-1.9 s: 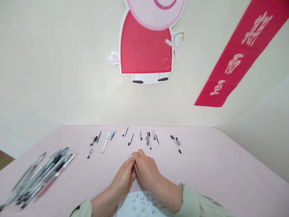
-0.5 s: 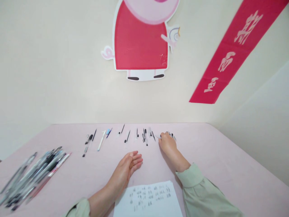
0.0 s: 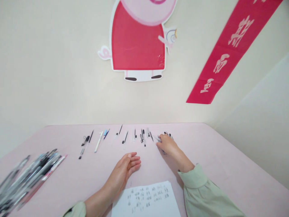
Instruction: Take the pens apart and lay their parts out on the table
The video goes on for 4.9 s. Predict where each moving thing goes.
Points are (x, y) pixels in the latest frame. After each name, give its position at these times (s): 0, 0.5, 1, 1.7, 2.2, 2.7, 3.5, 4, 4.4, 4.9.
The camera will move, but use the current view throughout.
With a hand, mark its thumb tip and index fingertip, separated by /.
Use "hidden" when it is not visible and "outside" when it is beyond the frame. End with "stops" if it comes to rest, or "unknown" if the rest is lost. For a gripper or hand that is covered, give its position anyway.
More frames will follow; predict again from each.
white and pink pen barrel: (59, 162) (59, 162) (59, 162) (59, 162) (59, 162) (64, 162) (135, 148) stops
translucent pink pen grip and cap: (33, 191) (33, 191) (33, 191) (33, 191) (33, 191) (44, 180) (124, 158) stops
left hand: (131, 154)/(136, 154) (132, 155)/(136, 155) (132, 154)/(137, 155) (133, 154)/(134, 163) (93, 169)/(94, 171) (55, 176)/(51, 180) (125, 159)/(125, 164) (125, 158)/(124, 159) (124, 155)/(123, 161) (122, 153)/(125, 164)
right hand: (158, 143)/(160, 140) (161, 138)/(162, 139) (163, 144)/(164, 144) (135, 153)/(135, 161) (133, 157)/(133, 163) (132, 158)/(133, 164) (138, 143)/(134, 147) (140, 141)/(135, 146) stops

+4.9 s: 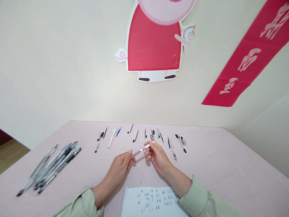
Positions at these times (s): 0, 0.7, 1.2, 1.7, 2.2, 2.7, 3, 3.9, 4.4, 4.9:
white and pink pen barrel: (146, 147) (147, 147) (159, 137) (156, 146) (153, 154) (152, 164) stops
dark ink refill with yellow end: hidden (138, 153) (134, 147) (145, 149) (149, 163) (150, 172) stops
left hand: (133, 151)/(135, 162) (135, 153)/(137, 162) (134, 152)/(134, 158) (138, 158)/(137, 162) (133, 149)/(132, 155) (135, 151)/(134, 153) (136, 153)/(135, 148) (134, 163)/(139, 157) (134, 163)/(140, 158) (139, 160)/(141, 163)
right hand: (151, 141)/(146, 145) (151, 141)/(146, 145) (162, 134)/(159, 137) (153, 139)/(154, 143) (147, 146)/(150, 151) (150, 156)/(150, 155) (154, 154)/(153, 155) (142, 157)/(140, 159) (144, 153)/(143, 154) (146, 149)/(144, 153)

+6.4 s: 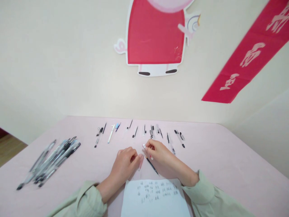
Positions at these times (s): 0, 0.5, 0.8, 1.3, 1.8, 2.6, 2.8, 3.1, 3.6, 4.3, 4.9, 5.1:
white and pink pen barrel: (145, 148) (140, 151) (152, 154) (148, 156) (149, 152) (148, 151) (150, 149) (150, 146) stops
translucent pink pen grip and cap: (141, 162) (143, 165) (143, 165) (146, 163) (146, 163) (145, 163) (147, 155) (148, 152) stops
dark ink refill with yellow end: (152, 165) (152, 165) (152, 165) (148, 158) (147, 158) (147, 158) (148, 154) (149, 150) stops
clear pen with black grip: hidden hidden hidden hidden hidden hidden hidden (65, 157) (65, 157) (73, 156) (72, 153) (108, 151)
clear pen cap with black clip: hidden hidden hidden hidden hidden hidden hidden hidden (73, 148) (82, 148) (82, 147) (118, 145)
left hand: (141, 155)/(137, 161) (137, 148)/(137, 147) (139, 162)/(141, 162) (139, 166)/(145, 165) (139, 160)/(142, 161) (143, 162)/(144, 162) (144, 166)/(147, 160) (146, 158)/(149, 152) (127, 153)/(130, 150) (75, 157)/(74, 154) (74, 155)/(74, 154) (108, 154)/(111, 151)
right hand: (145, 149)/(146, 152) (144, 155)/(143, 157) (155, 157)/(154, 154) (146, 167)/(149, 158) (146, 159)/(149, 151) (149, 157)/(147, 147) (150, 153)/(149, 145) (151, 149)/(149, 146) (153, 144)/(154, 148) (152, 144)/(153, 148) (153, 144)/(152, 147) (149, 146)/(148, 149)

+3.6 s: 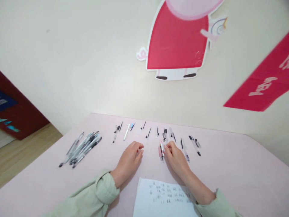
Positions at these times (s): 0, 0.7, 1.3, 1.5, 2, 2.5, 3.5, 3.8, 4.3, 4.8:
clear pen with black grip: (90, 149) (98, 146) (98, 144) (127, 147) (154, 156) (155, 160) (143, 160) (146, 157) (153, 157) (153, 157)
clear pen cap with black clip: (98, 140) (104, 141) (105, 140) (135, 143) hidden hidden (156, 150) (157, 151) stops
left hand: (141, 151)/(144, 149) (99, 148)/(98, 146) (98, 146)/(98, 146) (125, 150)/(127, 148) (153, 159)/(154, 159) (154, 161)/(153, 167) (147, 147)/(150, 148) (151, 149)/(153, 150) (158, 157)/(154, 161) (158, 157)/(153, 159)
right hand: (166, 146)/(167, 151) (166, 147)/(166, 150) (167, 147)/(166, 149) (163, 148)/(162, 151) (156, 153)/(160, 161) (156, 158)/(157, 165) (154, 157)/(153, 157) (157, 152)/(155, 153) (159, 149)/(162, 154) (159, 149)/(161, 153)

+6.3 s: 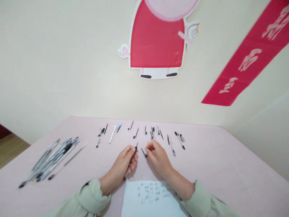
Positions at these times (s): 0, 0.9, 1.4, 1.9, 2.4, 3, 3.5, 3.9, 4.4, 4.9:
clear pen with black grip: (132, 157) (139, 157) (132, 159) (132, 158) (134, 159) (138, 159) stops
thin black ink refill: (137, 146) (144, 149) (160, 134) (135, 156) (135, 156) (139, 156) (138, 156) (138, 156) hidden hidden
slim grey pen with black end: (69, 161) (69, 161) (69, 161) (69, 161) (69, 161) (69, 161) (69, 161) (78, 151) (131, 154) (145, 151)
left hand: (137, 147)/(137, 155) (143, 154)/(140, 157) (137, 148)/(136, 151) (135, 148)/(132, 149) (133, 152)/(134, 153) (134, 155)/(136, 154) (128, 153)/(130, 152) (79, 154)/(79, 150) (132, 155)/(132, 155) (146, 155)/(147, 157)
right hand: (147, 150)/(147, 151) (147, 144)/(149, 148) (165, 133)/(164, 134) (143, 159)/(143, 160) (144, 155)/(142, 156) (142, 160)/(142, 158) (145, 156)/(143, 158) (144, 155)/(141, 158) (145, 150)/(144, 156) (147, 148)/(153, 157)

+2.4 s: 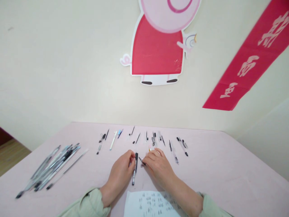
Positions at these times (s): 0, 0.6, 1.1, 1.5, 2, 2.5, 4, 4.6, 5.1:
slim grey pen with black end: (69, 169) (69, 169) (69, 169) (78, 159) (132, 162) (147, 158) (123, 153) (132, 160) (144, 159)
left hand: (134, 159)/(135, 160) (135, 162)/(138, 161) (129, 160)/(132, 160) (80, 161)/(80, 156) (133, 162)/(133, 162) (147, 162)/(149, 165) (127, 154)/(126, 157) (136, 162)/(134, 168) (144, 163)/(142, 170)
right hand: (145, 162)/(143, 163) (144, 167)/(144, 165) (147, 163)/(145, 165) (146, 163)/(143, 165) (147, 157)/(146, 163) (148, 154)/(155, 165) (149, 157)/(145, 152) (146, 160)/(142, 157) (148, 154)/(149, 157)

